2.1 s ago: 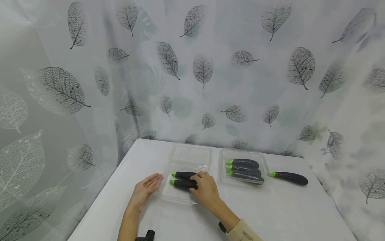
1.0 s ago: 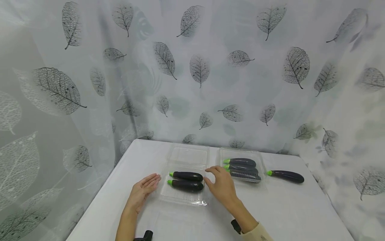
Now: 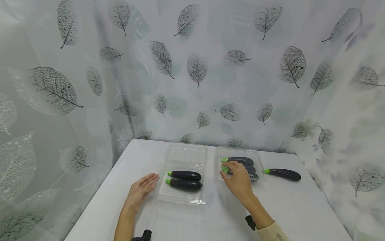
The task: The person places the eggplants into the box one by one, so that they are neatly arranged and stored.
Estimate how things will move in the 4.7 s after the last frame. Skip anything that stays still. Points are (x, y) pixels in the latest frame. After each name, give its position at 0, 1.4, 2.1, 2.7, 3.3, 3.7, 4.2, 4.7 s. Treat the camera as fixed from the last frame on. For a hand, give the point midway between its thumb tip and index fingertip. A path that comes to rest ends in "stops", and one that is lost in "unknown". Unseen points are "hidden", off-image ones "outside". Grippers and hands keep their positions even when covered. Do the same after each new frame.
dark purple eggplant with green stem: (283, 173) (283, 173) (283, 173) (283, 173) (282, 172) (282, 173) (284, 170) (280, 164)
right hand: (223, 170) (259, 165) (274, 164) (281, 170) (287, 173) (289, 174) (290, 173) (286, 167)

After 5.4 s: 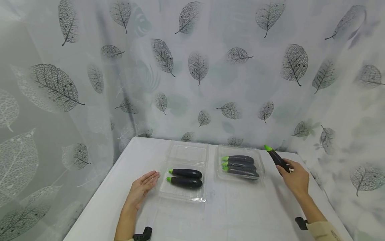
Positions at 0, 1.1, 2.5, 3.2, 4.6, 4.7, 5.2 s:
dark purple eggplant with green stem: (278, 159) (267, 158) (240, 159) (225, 163) (191, 174) (189, 175) (183, 182)
right hand: (284, 163) (272, 161) (244, 163) (230, 167) (196, 178) (194, 179) (190, 185)

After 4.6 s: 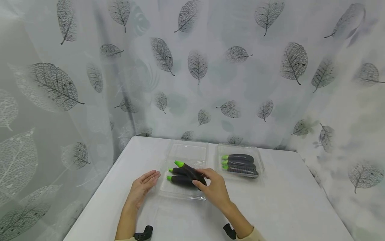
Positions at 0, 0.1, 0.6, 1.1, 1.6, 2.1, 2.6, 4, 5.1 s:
dark purple eggplant with green stem: (191, 173) (189, 174) (183, 181) (180, 187) (182, 190) stops
left hand: (157, 176) (157, 176) (157, 176) (157, 176) (157, 176) (157, 175) (157, 168) (165, 158) (164, 158)
right hand: (196, 177) (194, 178) (190, 184) (188, 188) (190, 188) (193, 182) (207, 165) stops

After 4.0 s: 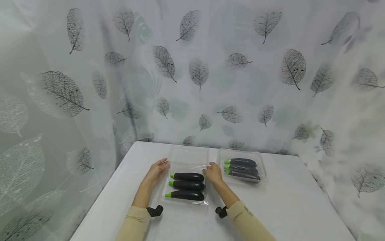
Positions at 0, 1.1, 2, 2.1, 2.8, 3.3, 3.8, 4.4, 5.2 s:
clear plastic clamshell box: (187, 177) (187, 174) (186, 182) (185, 183) stops
left hand: (167, 162) (167, 162) (166, 163) (166, 164) (165, 164) (166, 166) (162, 169) (156, 185) (158, 194)
right hand: (209, 166) (210, 168) (209, 170) (208, 170) (211, 172) (212, 176) (213, 180) (214, 191) (208, 203)

